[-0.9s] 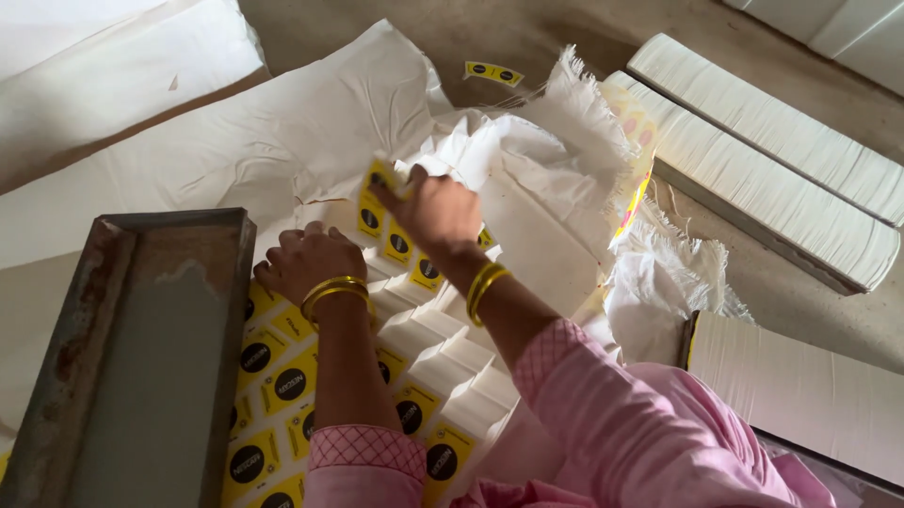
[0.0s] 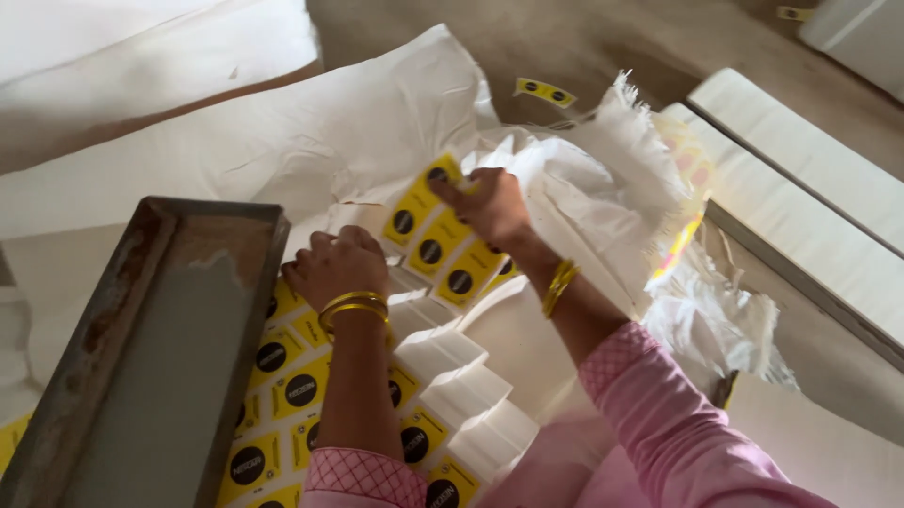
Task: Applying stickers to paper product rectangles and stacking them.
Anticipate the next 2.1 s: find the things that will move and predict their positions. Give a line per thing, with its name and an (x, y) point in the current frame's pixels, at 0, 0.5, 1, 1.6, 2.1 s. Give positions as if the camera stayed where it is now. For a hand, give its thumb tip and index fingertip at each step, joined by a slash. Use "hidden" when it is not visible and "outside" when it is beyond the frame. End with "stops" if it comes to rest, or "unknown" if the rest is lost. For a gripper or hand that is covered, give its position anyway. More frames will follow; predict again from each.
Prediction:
bunch of yellow printed paper blanks: (442, 236) (435, 233) (670, 96) outside outside
left hand: (358, 236)/(350, 240) (357, 232)/(353, 239) (354, 238)/(339, 232) outside outside
right hand: (431, 187)/(458, 197) (421, 188)/(456, 192) (690, 12)/(689, 33) outside outside

